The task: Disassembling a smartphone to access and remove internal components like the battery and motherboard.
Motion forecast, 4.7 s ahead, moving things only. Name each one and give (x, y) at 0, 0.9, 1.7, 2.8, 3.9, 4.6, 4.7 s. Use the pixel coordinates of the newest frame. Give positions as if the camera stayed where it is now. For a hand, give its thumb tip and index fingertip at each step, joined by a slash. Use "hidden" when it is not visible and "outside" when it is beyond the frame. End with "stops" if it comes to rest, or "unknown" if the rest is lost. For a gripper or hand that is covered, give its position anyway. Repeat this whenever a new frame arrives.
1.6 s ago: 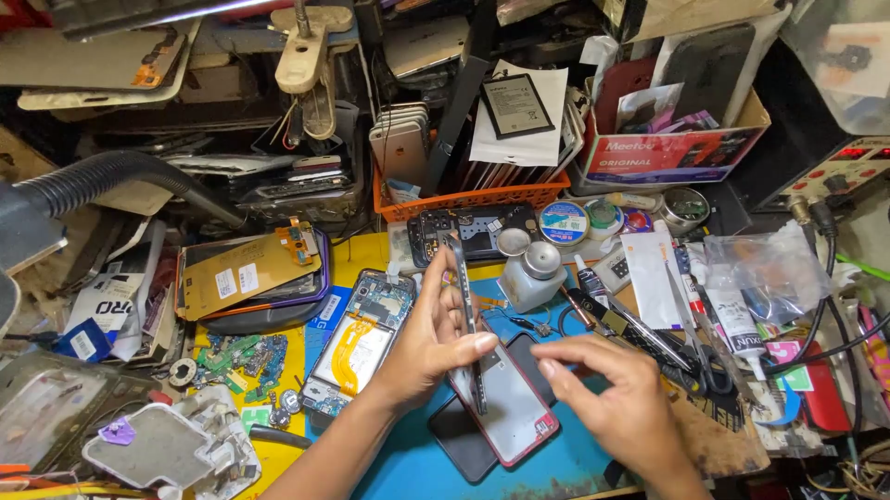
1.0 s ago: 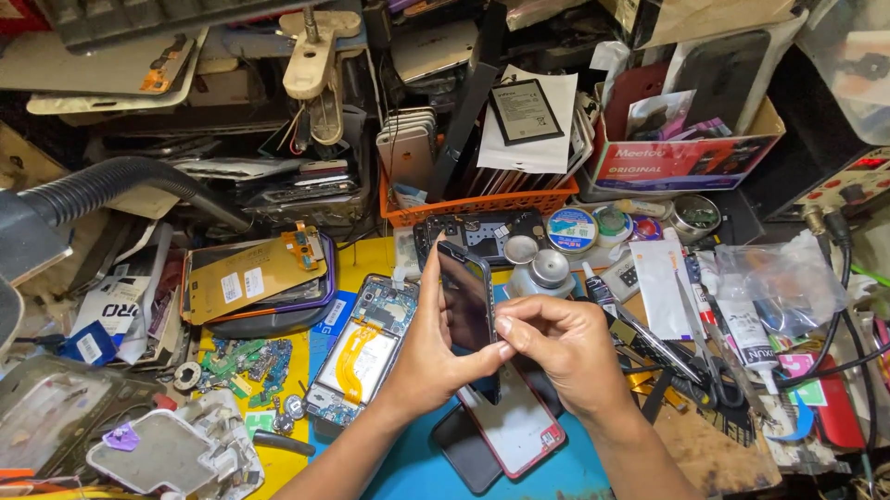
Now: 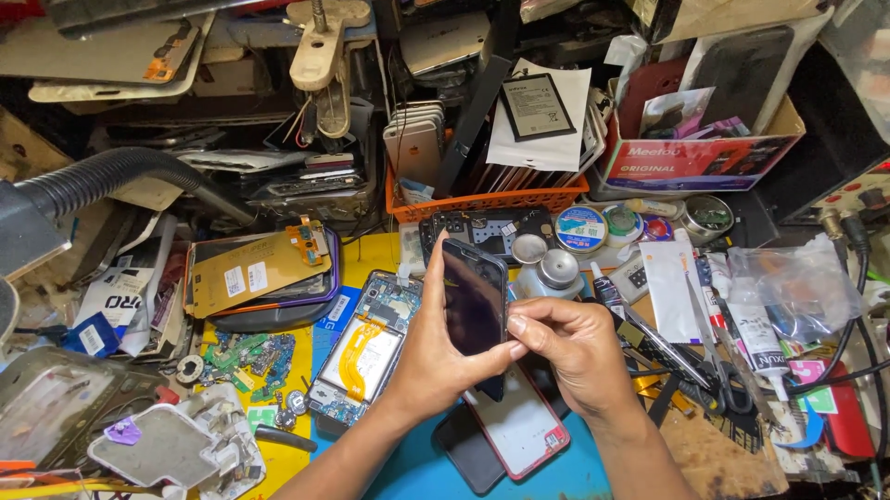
smartphone with exposed battery: (476, 314) (472, 307) (491, 304) stops
left hand: (522, 343)/(443, 230) (516, 341)/(427, 227) (529, 349)/(455, 238) stops
right hand: (514, 324)/(510, 329) (503, 327)/(505, 303) (529, 307)/(521, 308) stops

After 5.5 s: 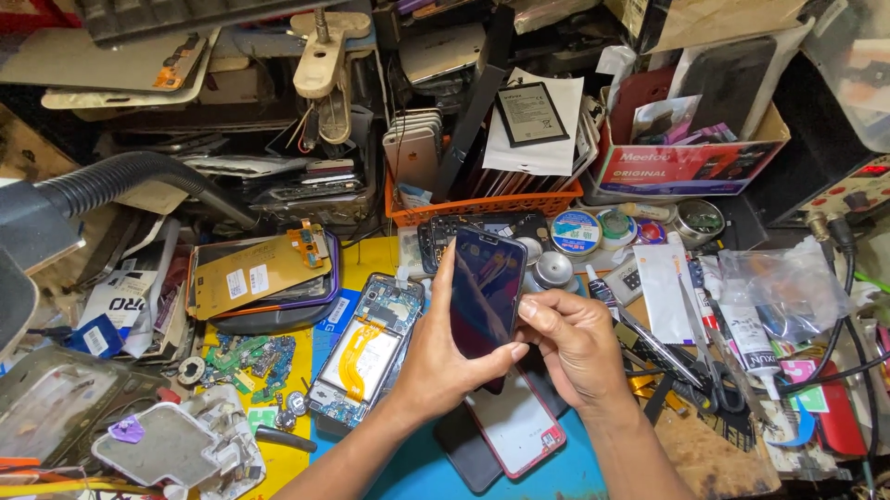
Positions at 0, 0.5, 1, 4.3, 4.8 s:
smartphone with exposed battery: (487, 304) (488, 303) (485, 303) hidden (397, 422)
right hand: (525, 309)/(516, 306) (524, 308)/(516, 308) (524, 308)/(515, 307) (602, 407)/(591, 388) (595, 399)/(583, 381)

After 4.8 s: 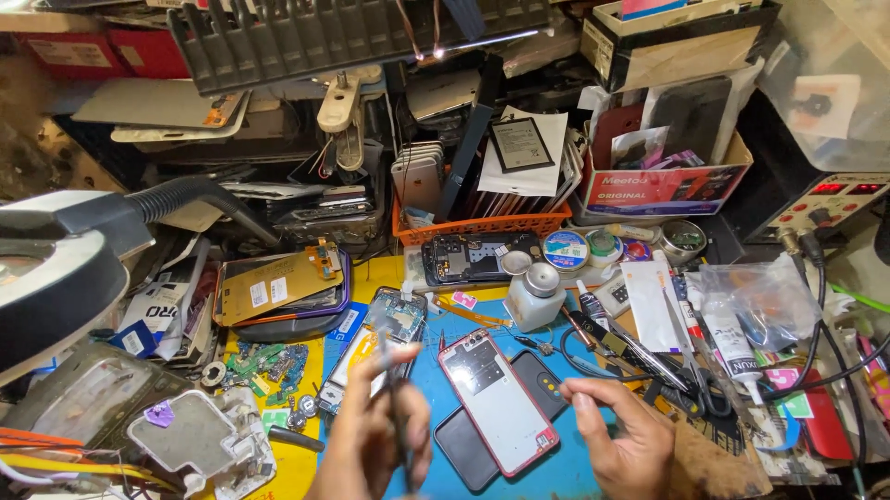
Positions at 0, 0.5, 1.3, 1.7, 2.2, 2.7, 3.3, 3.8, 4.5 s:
smartphone with exposed battery: (396, 410) (458, 299) (453, 310) (457, 311) (456, 312) (458, 312) (460, 317) (461, 318) (457, 311)
left hand: (370, 433)/(403, 365) (489, 331)/(452, 270) (485, 342)/(439, 279) (488, 344)/(437, 277) (487, 342)/(446, 281) (489, 343)/(448, 283) (487, 346)/(454, 290) (487, 347)/(450, 284) (485, 345)/(437, 276)
right hand: (578, 396)/(568, 381) (490, 304)/(483, 292) (489, 312)/(484, 309) stops

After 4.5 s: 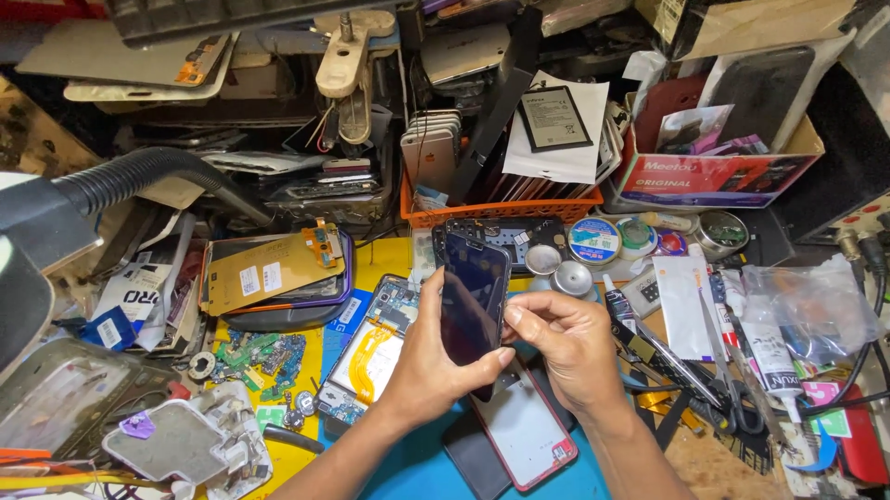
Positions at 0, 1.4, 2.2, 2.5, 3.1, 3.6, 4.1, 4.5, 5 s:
smartphone with exposed battery: (474, 310) (476, 316) (479, 319) (476, 314) (464, 343) (475, 351) (484, 335) (484, 337) (475, 326)
left hand: (508, 354)/(452, 268) (505, 352)/(472, 277) (505, 354)/(467, 272) (504, 355)/(456, 270) (438, 339)/(508, 333) (478, 359)/(507, 292) (498, 347)/(481, 272) (496, 337)/(506, 289) (504, 346)/(454, 265)
right hand: (510, 314)/(504, 309) (509, 311)/(503, 304) (508, 314)/(505, 310) (508, 315)/(505, 313) (518, 318)/(511, 294) (502, 338)/(492, 302) (501, 319)/(499, 294) (498, 310)/(494, 290) (503, 318)/(500, 294)

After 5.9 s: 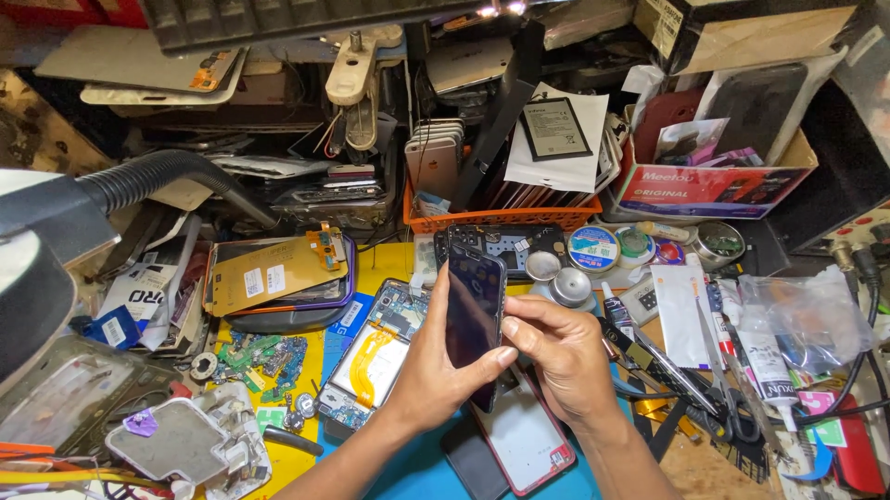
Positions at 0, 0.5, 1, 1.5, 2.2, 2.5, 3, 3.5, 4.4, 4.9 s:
smartphone with exposed battery: (476, 324) (475, 321) (473, 320) (474, 320) (452, 311) (448, 314) (487, 406) (501, 421) (504, 415) (479, 371)
red-rimmed phone back cover: (523, 431) (523, 431) (523, 431) (523, 431) (523, 431) (523, 431) (523, 431) (523, 431) (523, 431) (511, 416)
small metal screwdriver: (676, 365) (676, 365) (676, 365) (676, 365) (676, 365) (676, 365) (676, 365) (686, 379) (655, 336) (569, 406)
left hand: (509, 351)/(451, 258) (509, 351)/(448, 257) (509, 350)/(443, 255) (507, 347)/(451, 260) (464, 317)/(458, 287) (447, 301)/(485, 316) (501, 409)/(523, 403) (518, 411)/(522, 392) (522, 461)/(517, 356) (485, 377)/(479, 307)
right hand: (506, 327)/(504, 302) (507, 327)/(504, 303) (507, 325)/(503, 301) (500, 321)/(498, 302) (544, 337)/(540, 314) (550, 430)/(552, 401) (563, 404)/(568, 359) (687, 386)/(688, 360) (662, 347)/(665, 342) (533, 415)/(542, 379)

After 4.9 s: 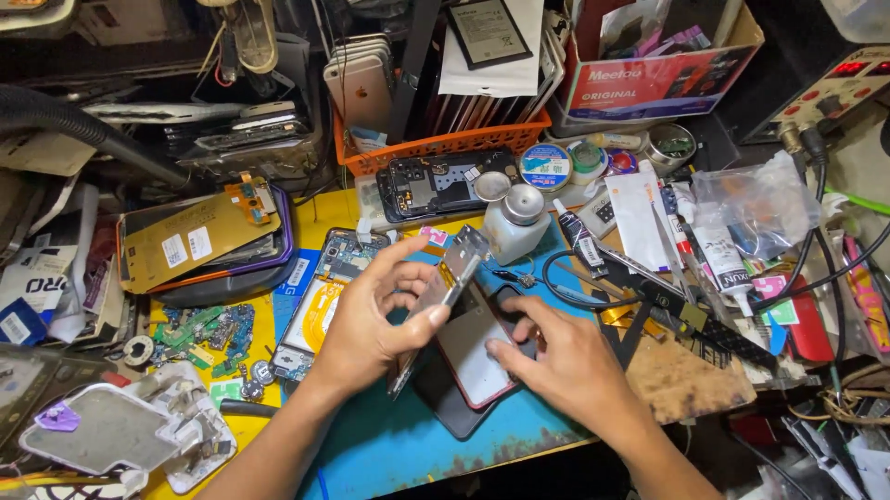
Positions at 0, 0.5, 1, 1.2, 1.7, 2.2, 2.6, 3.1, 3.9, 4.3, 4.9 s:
smartphone with exposed battery: (437, 308) (401, 281) (406, 283) (408, 284) (417, 293) (464, 315) (478, 336) (474, 339) (473, 339) (470, 340) (477, 339)
red-rimmed phone back cover: (473, 347) (518, 351) (468, 357) (467, 352) (461, 363) (527, 335) (511, 332) stops
black phone case: (452, 393) (452, 393) (452, 393) (452, 393) (454, 383) (531, 350) hidden hidden hidden hidden hidden
small metal screwdriver: (535, 331) (601, 395) (511, 415) (512, 427) (542, 389) (571, 352) (587, 302) (501, 272) (487, 274) (469, 273) (491, 268)
left hand: (442, 313)/(430, 242) (398, 275)/(393, 217) (405, 280)/(395, 218) (408, 283)/(400, 219) (419, 291)/(408, 224) (470, 359)/(448, 258) (483, 381)/(470, 291) (488, 391)/(469, 300) stops
right hand: (501, 345)/(507, 309) (558, 377)/(548, 366) (477, 414)/(476, 393) (470, 416)/(474, 400) (454, 430)/(437, 371) (525, 349)/(532, 320) (560, 292)/(546, 293) (493, 283)/(504, 237) (471, 282)/(479, 250) (466, 280)/(456, 240) (477, 276)/(476, 236)

